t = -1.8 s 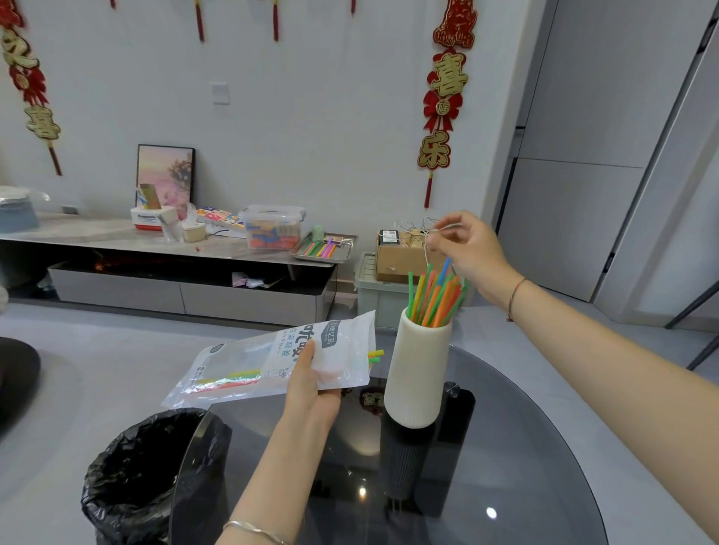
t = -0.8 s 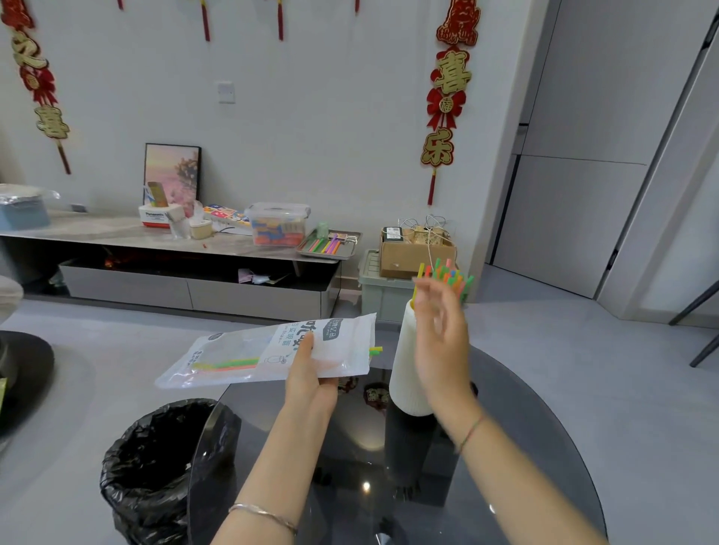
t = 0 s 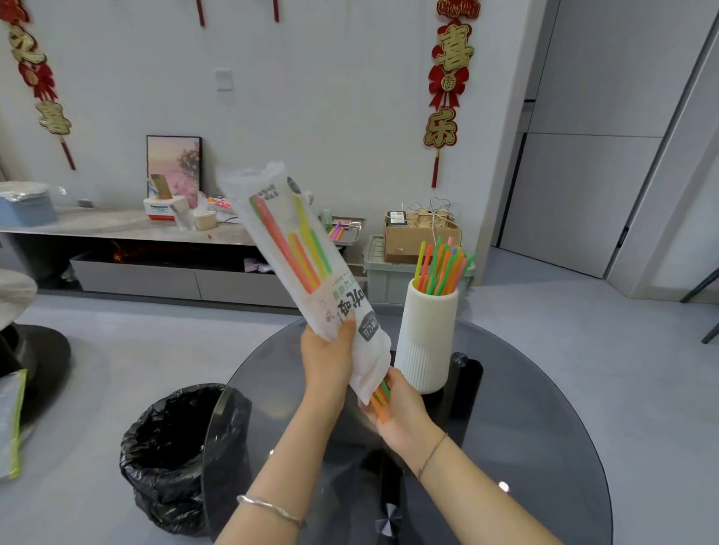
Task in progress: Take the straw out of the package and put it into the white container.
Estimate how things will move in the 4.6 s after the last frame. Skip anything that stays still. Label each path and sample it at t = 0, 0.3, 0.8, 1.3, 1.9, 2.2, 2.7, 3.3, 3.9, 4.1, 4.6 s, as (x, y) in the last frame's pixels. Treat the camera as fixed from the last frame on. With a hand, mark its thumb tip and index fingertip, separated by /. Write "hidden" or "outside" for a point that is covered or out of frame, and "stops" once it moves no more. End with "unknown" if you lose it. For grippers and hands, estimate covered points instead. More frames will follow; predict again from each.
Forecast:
clear plastic straw package: (309, 275) (267, 310) (284, 342) (305, 350) (313, 335) (295, 335) (294, 331) (294, 328) (278, 272) (328, 267) (292, 286)
bunch of colorful straws: (331, 309) (298, 331) (357, 349) (384, 320) (440, 234) (480, 173) (449, 217) (431, 280) hidden hidden hidden
bunch of colorful straws: hidden hidden hidden hidden hidden hidden hidden hidden hidden (339, 290) (324, 342)
left hand: (348, 319)/(345, 310) (318, 323)/(307, 318) (329, 334)/(314, 335) (340, 329)/(338, 332) (346, 317)/(342, 318) (332, 317)/(325, 318) (331, 315)/(320, 316) (334, 314)/(321, 313) (332, 303)/(326, 297) (353, 308)/(344, 297) (336, 318)/(329, 310)
right hand: (376, 366)/(364, 365) (386, 342)/(384, 363) (398, 323)/(397, 320) (410, 278)/(388, 299) (432, 183)/(444, 216) (471, 127)/(483, 160) (432, 190)/(435, 218) (406, 246)/(407, 235) (386, 342)/(357, 343) (374, 360)/(354, 357) (370, 375)/(368, 397)

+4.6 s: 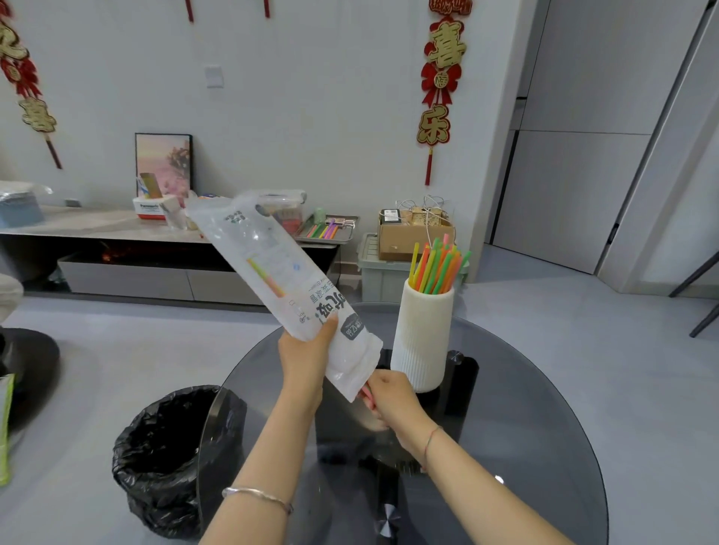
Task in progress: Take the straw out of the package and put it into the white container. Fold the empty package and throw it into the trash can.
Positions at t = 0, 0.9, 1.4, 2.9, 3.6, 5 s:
clear plastic straw package: (286, 287) (243, 279) (270, 326) (275, 318) (268, 318) (336, 330)
bunch of colorful straws: (320, 343) (341, 327) (432, 290) (434, 253) (427, 279) hidden
left hand: (332, 318)/(324, 310) (302, 293)/(293, 293) (307, 315)/(303, 316) (313, 307)/(308, 309) (308, 307)/(302, 310) (358, 357)/(362, 360)
right hand: (366, 375)/(366, 397) (411, 332)/(408, 343) (458, 257)/(446, 268) (422, 202)/(420, 176) (404, 244)/(403, 224) (382, 359)/(381, 366)

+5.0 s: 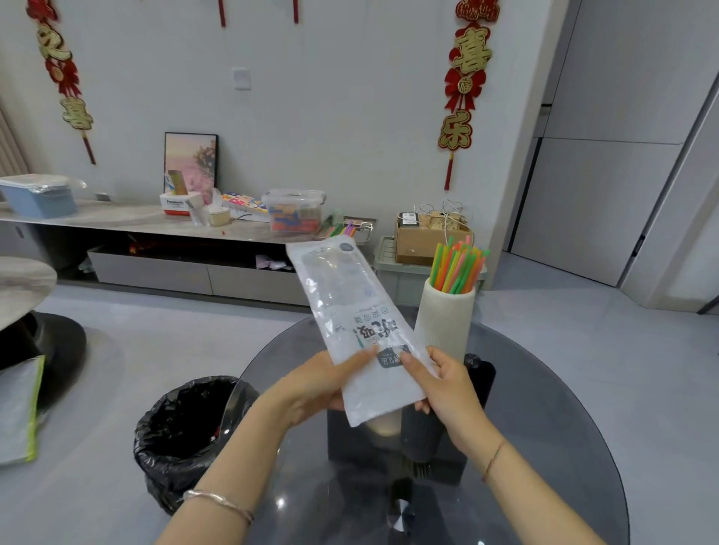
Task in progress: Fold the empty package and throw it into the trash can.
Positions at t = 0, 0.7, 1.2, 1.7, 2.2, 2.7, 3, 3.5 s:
clear plastic straw package: (357, 324) (354, 304) (342, 297) (372, 323) (374, 371) (358, 372) (352, 329) (262, 319)
left hand: (379, 350)/(382, 355) (372, 391)/(373, 392) (385, 380)/(387, 384) (368, 375)/(374, 390) (353, 379)/(354, 362) (319, 375)/(344, 363) (326, 355)/(342, 372) (235, 348)/(231, 339)
right hand: (401, 354)/(400, 361) (388, 383)/(382, 386) (386, 382)/(379, 388) (402, 366)/(390, 372) (391, 382)/(385, 371) (394, 373)/(385, 368) (381, 371)/(368, 378) (314, 364)/(325, 347)

